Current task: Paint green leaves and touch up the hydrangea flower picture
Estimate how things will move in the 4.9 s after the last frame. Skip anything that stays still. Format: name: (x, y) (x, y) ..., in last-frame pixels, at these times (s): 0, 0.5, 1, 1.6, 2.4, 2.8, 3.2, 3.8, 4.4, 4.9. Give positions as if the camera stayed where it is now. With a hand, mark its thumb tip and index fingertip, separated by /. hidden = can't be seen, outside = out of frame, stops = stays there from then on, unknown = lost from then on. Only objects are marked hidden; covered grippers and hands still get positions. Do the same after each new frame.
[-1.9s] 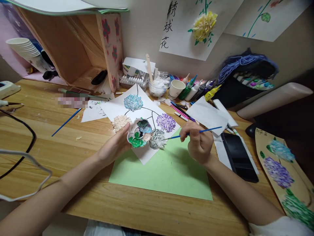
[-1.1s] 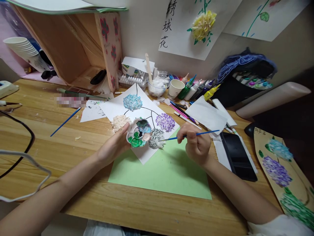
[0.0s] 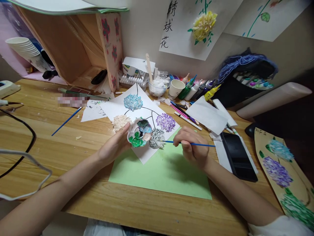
thin blue paintbrush: (186, 144) (187, 142) (193, 145) (182, 142) (186, 141) (183, 142) (198, 144) (182, 144) (189, 144) (185, 143)
right hand: (183, 141)/(173, 147) (193, 146)/(174, 142) (200, 150)/(177, 145) (180, 138)/(172, 147) (183, 138)/(173, 146) (180, 139)/(172, 147) (200, 144)/(181, 143) (184, 147)/(169, 144) (189, 140)/(177, 148) (185, 140)/(175, 149)

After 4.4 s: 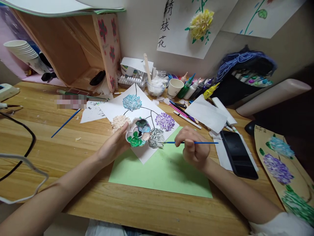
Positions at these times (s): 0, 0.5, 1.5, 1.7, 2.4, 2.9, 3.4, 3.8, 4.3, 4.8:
thin blue paintbrush: (188, 143) (184, 142) (185, 142) (181, 143) (188, 143) (181, 143) (201, 146) (181, 149) (182, 151) (185, 151)
right hand: (188, 140)/(176, 148) (183, 139)/(174, 148) (183, 139)/(175, 149) (179, 140)/(174, 149) (187, 142)/(177, 149) (181, 146)/(168, 142) (203, 146)/(185, 150) (176, 150)/(171, 152) (175, 152)/(171, 154) (178, 151)/(173, 154)

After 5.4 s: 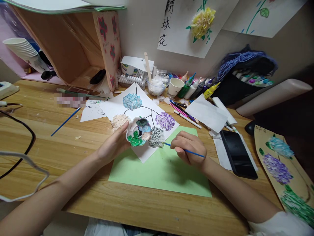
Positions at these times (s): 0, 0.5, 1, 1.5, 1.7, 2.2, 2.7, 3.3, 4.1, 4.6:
thin blue paintbrush: (182, 149) (178, 157) (179, 170) (177, 170) (179, 172) (181, 174) (198, 141) (185, 141) (193, 159) (191, 156)
left hand: (129, 120)/(145, 120) (129, 121)/(145, 120) (129, 121)/(145, 122) (130, 120)/(145, 122) (130, 120)/(146, 122) (128, 120)/(145, 119) (130, 120)/(145, 121) (131, 123)/(147, 121) (127, 116)/(141, 114) (127, 117)/(142, 116)
right hand: (176, 150)/(171, 152) (171, 159)/(169, 157) (172, 177)/(169, 167) (169, 175)/(169, 164) (173, 177)/(171, 166) (172, 180)/(171, 167) (205, 144)/(183, 141) (186, 143)/(172, 141) (193, 161)/(185, 161) (189, 157)/(182, 157)

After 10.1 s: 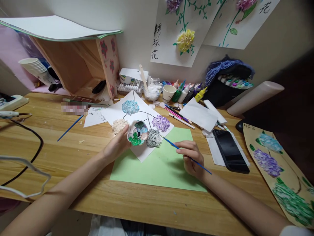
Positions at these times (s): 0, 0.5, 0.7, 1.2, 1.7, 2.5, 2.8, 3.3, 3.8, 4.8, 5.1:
small white flower-shaped paint palette: (138, 133) (141, 137) (141, 138) (134, 131) (138, 148) (133, 141) (130, 132) (128, 127) stops
thin blue paintbrush: (184, 153) (173, 148) (172, 147) (191, 133) (190, 131) (170, 130) (179, 133) (180, 138) stops
left hand: (129, 123)/(143, 122) (134, 127)/(147, 127) (134, 127)/(147, 127) (124, 120)/(138, 119) (132, 132)/(148, 137) (126, 126)/(142, 129) (122, 120)/(137, 121) (118, 116)/(131, 115) stops
right hand: (185, 157)/(176, 152) (177, 154)/(166, 145) (177, 154)/(166, 146) (190, 131)/(188, 133) (191, 129)/(190, 131) (177, 127)/(178, 128) (183, 132)/(180, 132) (180, 136)/(176, 139) stops

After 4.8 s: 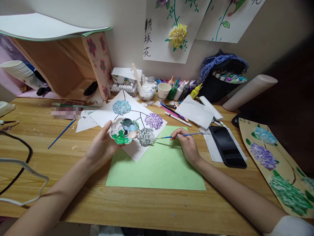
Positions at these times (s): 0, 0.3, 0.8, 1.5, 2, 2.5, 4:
small white flower-shaped paint palette: (123, 131) (124, 131) (136, 138) (134, 137) (126, 129) stops
thin blue paintbrush: (177, 136) (177, 137) (169, 145) (176, 139) (171, 131) (174, 132) (175, 135)
left hand: (113, 121)/(126, 117) (113, 121)/(126, 118) (128, 130)/(140, 126) (125, 128)/(139, 126) (114, 120)/(130, 118) stops
right hand: (177, 133)/(174, 137) (177, 134)/(174, 138) (175, 153)/(162, 144) (179, 139)/(169, 137) (179, 120)/(172, 131) (179, 122)/(169, 133) (180, 125)/(170, 136)

